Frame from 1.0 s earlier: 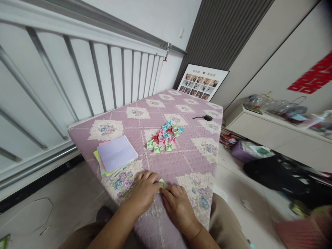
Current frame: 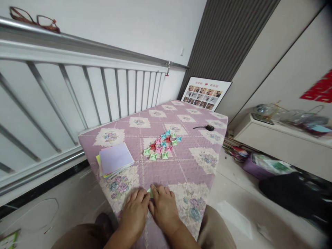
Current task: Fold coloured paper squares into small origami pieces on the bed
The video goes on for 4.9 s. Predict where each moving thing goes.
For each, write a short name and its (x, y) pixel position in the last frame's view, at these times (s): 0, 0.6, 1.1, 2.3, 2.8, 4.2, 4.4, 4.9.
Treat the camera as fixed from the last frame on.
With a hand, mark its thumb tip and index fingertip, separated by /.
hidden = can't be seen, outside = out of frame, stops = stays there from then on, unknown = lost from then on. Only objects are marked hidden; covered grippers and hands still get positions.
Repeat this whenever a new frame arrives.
light green origami paper: (149, 192) (150, 194) (152, 194) (148, 196) hidden (155, 184) (169, 164) (187, 149)
left hand: (145, 202)/(151, 194) (145, 202)/(148, 192) (148, 196)/(151, 193) (148, 199)/(151, 192) (147, 200)/(152, 192) (151, 184)/(155, 184) (162, 164)/(161, 156) (185, 149)/(185, 152)
right hand: (150, 201)/(151, 186) (156, 198)/(151, 186) (156, 200)/(154, 190) (156, 195)/(148, 192) (153, 193)/(147, 191) (160, 185)/(155, 185) (172, 168)/(169, 171) (186, 149)/(182, 154)

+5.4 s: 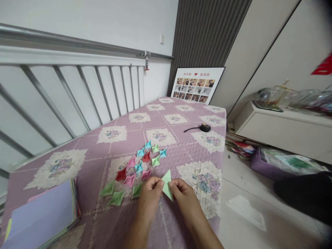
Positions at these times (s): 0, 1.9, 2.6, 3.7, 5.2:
light green origami paper: (167, 185) (174, 189) (173, 190) (175, 191) (175, 185)
left hand: (164, 180)/(164, 185) (170, 184)/(169, 191) stops
right hand: (169, 181)/(169, 189) (173, 185)/(178, 194) (177, 185)/(177, 191) (180, 181)/(179, 185) (173, 194)/(172, 199)

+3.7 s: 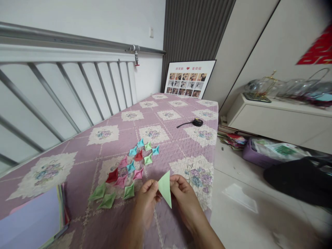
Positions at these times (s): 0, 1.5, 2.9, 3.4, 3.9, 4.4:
right hand: (169, 178)/(170, 182) (163, 192)/(163, 196) (171, 180)/(172, 180) (173, 179)/(175, 189) (167, 180)/(170, 189) (166, 181)/(168, 187)

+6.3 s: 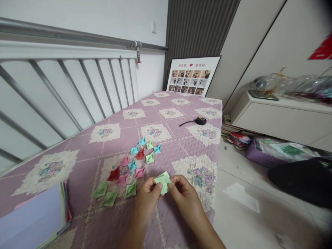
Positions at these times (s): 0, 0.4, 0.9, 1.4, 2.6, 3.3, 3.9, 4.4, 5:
light green origami paper: (163, 183) (163, 183) (164, 184) (163, 184) (169, 181) (172, 181) stops
left hand: (164, 182)/(163, 185) (164, 182)/(163, 184) (163, 180)/(162, 185) (161, 180)/(162, 184) (165, 186)/(164, 189) (163, 185)/(165, 190) (164, 189)/(164, 191) stops
right hand: (168, 182)/(170, 185) (166, 186)/(165, 186) (168, 188)/(164, 190) (168, 190)/(162, 190) (169, 179)/(168, 185) (168, 180)/(168, 186) (167, 181)/(168, 186) stops

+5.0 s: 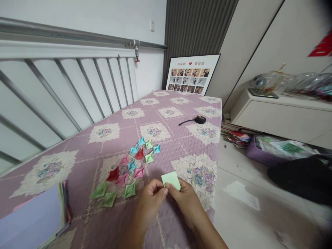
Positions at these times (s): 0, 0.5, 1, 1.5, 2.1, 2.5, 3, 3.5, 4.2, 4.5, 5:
light green origami paper: (171, 182) (171, 183) (167, 186) (168, 187) (164, 183) (163, 181) (165, 184) (167, 183) (165, 181) stops
left hand: (166, 188)/(164, 191) (166, 190)/(164, 195) (163, 184)/(160, 189) (160, 180)/(158, 191) (164, 184)/(163, 185) (161, 183)/(161, 184) (164, 186)/(166, 185) (162, 186)/(165, 183) (162, 184)/(162, 188) (163, 185)/(160, 186) (163, 184)/(164, 180)
right hand: (166, 182)/(166, 184) (167, 181)/(165, 183) (163, 184)/(164, 190) (163, 184)/(163, 190) (165, 183)/(167, 191) (165, 182)/(164, 187) (168, 182)/(167, 185) (168, 181)/(170, 189) (168, 182)/(169, 189) (167, 181)/(172, 186) (167, 181)/(168, 183)

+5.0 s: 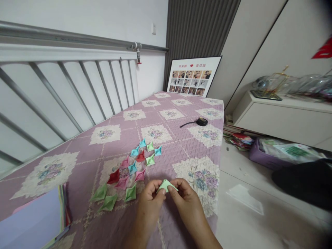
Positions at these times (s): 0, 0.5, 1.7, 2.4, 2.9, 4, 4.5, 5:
light green origami paper: (166, 185) (164, 189) (161, 192) (168, 186) (169, 188) (167, 191) (162, 186) (163, 186)
left hand: (165, 188)/(166, 184) (163, 187)/(164, 188) (158, 184)/(159, 190) (166, 188)/(164, 192) (164, 187)/(163, 198) (163, 187)/(165, 181) stops
right hand: (168, 185)/(170, 188) (167, 188)/(167, 193) (165, 189)/(169, 198) (169, 185)/(172, 194) (167, 188)/(168, 197) (170, 184)/(172, 186) (162, 193)/(166, 196) (164, 190)/(167, 197)

